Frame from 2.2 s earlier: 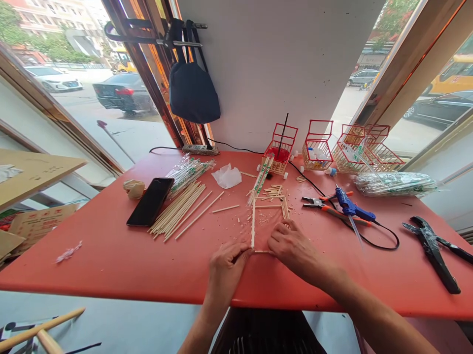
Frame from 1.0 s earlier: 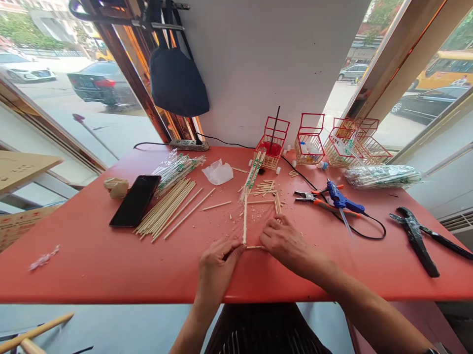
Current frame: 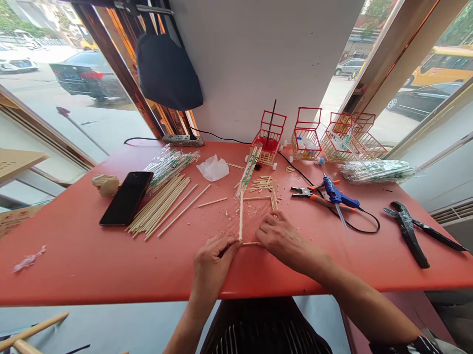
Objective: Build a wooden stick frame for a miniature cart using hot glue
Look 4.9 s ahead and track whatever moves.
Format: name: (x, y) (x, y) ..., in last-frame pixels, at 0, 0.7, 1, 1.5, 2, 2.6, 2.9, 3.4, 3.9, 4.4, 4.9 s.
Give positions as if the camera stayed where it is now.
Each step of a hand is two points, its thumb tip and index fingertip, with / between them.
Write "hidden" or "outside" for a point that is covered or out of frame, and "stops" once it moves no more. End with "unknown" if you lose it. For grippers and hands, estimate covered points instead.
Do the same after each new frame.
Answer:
left hand: (238, 241)/(240, 244) (238, 241)/(240, 244) (238, 241)/(240, 244) (238, 241)/(240, 245) (238, 241)/(240, 245) (238, 241)/(240, 244) (238, 241)/(240, 244) (238, 241)/(240, 244) (238, 242)/(240, 244) (238, 243)/(238, 244) (233, 249)/(230, 240)
right hand: (263, 237)/(264, 243) (262, 238)/(263, 242) (263, 237)/(264, 242) (262, 238)/(263, 243) (262, 238)/(264, 243) (263, 237)/(264, 243) (263, 237)/(264, 243) (263, 237)/(264, 243) (263, 237)/(263, 242) (264, 226)/(270, 228) (282, 208)/(286, 214)

